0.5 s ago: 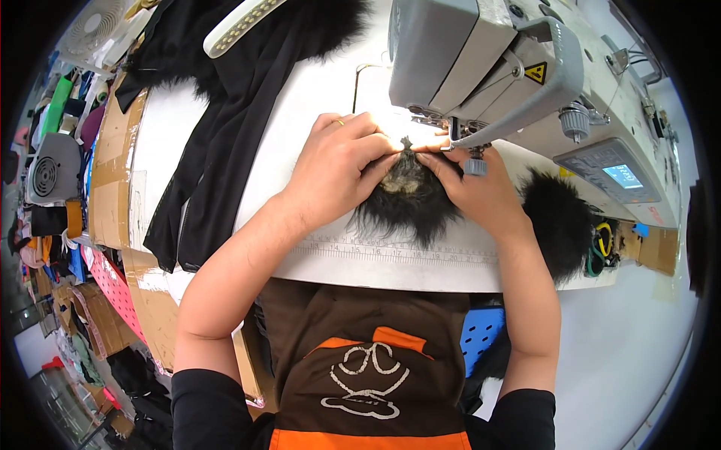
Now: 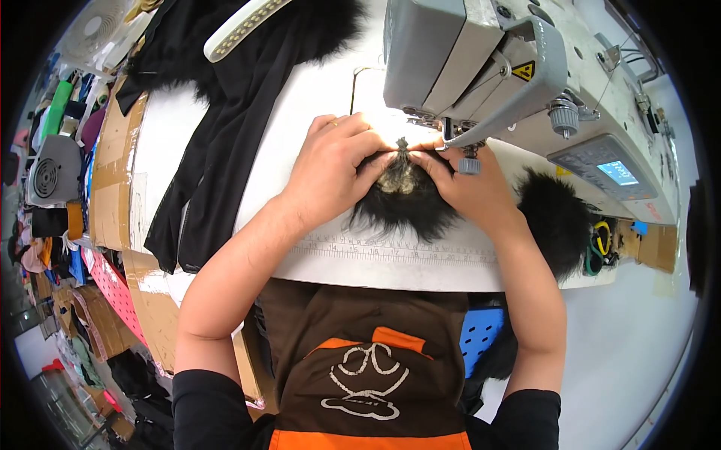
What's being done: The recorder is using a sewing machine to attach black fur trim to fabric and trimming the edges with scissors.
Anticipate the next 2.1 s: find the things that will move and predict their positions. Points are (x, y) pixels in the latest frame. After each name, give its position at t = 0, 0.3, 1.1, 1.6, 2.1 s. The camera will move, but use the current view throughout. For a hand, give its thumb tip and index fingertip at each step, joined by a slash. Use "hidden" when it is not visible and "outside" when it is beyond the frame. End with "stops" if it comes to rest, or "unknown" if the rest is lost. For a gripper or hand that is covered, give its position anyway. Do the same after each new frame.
black fur piece: (402, 195) (403, 193) (404, 186) (405, 181) (404, 180)
left hand: (386, 159)/(381, 155) (381, 154)/(381, 147) (386, 142)/(383, 135) (382, 132)/(381, 129) (380, 131)/(378, 128)
right hand: (422, 161)/(424, 149) (422, 159)/(426, 149) (433, 162)/(434, 151) (446, 159)/(437, 152) (444, 156)/(434, 146)

